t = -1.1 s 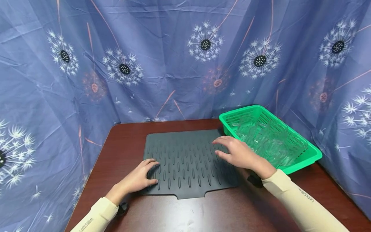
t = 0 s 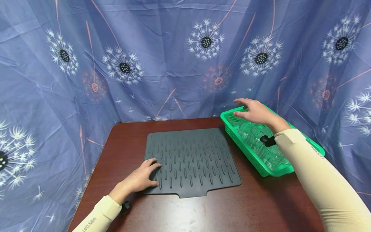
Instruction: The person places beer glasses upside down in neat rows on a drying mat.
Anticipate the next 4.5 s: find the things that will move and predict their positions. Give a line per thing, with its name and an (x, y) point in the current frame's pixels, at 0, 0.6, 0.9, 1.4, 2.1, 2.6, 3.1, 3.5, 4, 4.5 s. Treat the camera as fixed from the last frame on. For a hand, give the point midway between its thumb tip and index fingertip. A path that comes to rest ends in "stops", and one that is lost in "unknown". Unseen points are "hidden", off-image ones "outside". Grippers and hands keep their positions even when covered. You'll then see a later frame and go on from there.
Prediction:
clear beer glass with handle: (248, 128) (248, 128) (248, 128) (248, 128) (248, 126) (247, 122) (245, 119) (244, 117) (238, 118) (226, 125)
right hand: (237, 108) (243, 107) (245, 111) (246, 118) (247, 119) (247, 115) (249, 108) (249, 105) (243, 107) (235, 114)

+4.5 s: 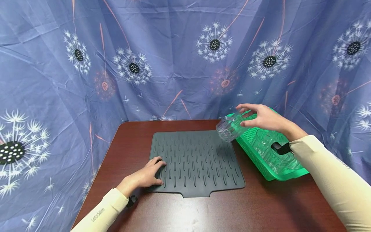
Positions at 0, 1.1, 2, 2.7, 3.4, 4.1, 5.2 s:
clear beer glass with handle: (232, 126) (206, 142) (196, 151) (192, 151) (189, 151) (178, 142) (163, 133)
left hand: (168, 174) (168, 172) (173, 166) (184, 151) (181, 149) (170, 140) (162, 127)
right hand: (241, 116) (221, 134) (211, 144) (207, 146) (204, 146) (213, 142) (226, 135)

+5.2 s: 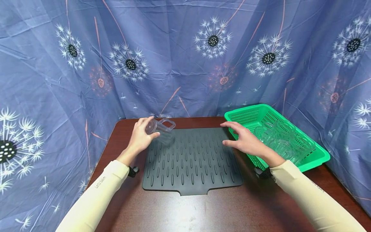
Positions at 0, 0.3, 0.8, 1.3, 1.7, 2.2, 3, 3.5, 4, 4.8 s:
left hand: (160, 125) (160, 124) (165, 123) (169, 121) (169, 121) (170, 120) (167, 122) (166, 132) (170, 149) (172, 172)
right hand: (225, 134) (231, 129) (242, 125) (248, 122) (249, 123) (252, 125) (255, 137) (255, 138) stops

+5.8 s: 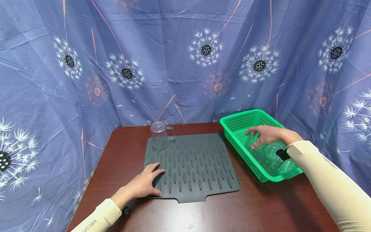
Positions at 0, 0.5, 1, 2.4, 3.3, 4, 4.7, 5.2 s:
clear beer glass with handle: (254, 144) (251, 139) (248, 132) (224, 133) (205, 144) (199, 151) (196, 154) (193, 155)
left hand: (167, 183) (166, 183) (165, 182) (166, 183) (166, 182) (169, 176) (179, 163) (185, 158)
right hand: (252, 142) (250, 137) (249, 129) (230, 127) (216, 137) (212, 143) (208, 147) (206, 147)

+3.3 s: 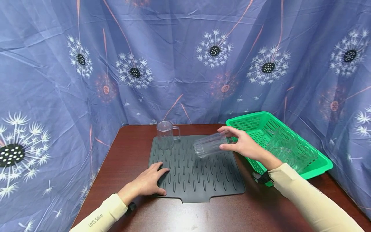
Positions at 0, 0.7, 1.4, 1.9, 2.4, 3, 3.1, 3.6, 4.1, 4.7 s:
clear beer glass with handle: (211, 144) (205, 151) (201, 155) (199, 155) (197, 155) (197, 153) (197, 153) (197, 150) (195, 144) (193, 141)
left hand: (171, 181) (174, 175) (184, 163) (190, 158) (192, 157) (193, 153) (193, 153) (195, 147) (194, 140) (195, 135)
right hand: (222, 138) (218, 144) (214, 148) (212, 148) (210, 149) (212, 149) (212, 149) (215, 148) (221, 144) (223, 137)

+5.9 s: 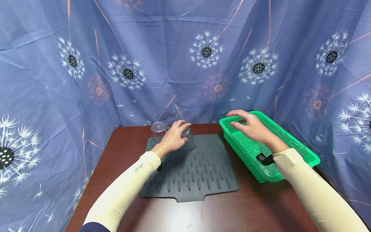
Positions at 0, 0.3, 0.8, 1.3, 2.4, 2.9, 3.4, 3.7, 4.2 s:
left hand: (193, 131) (194, 132) (196, 130) (197, 129) (197, 129) (196, 129) (193, 132) (190, 139) (187, 156)
right hand: (232, 120) (240, 116) (251, 110) (261, 112) (270, 132) stops

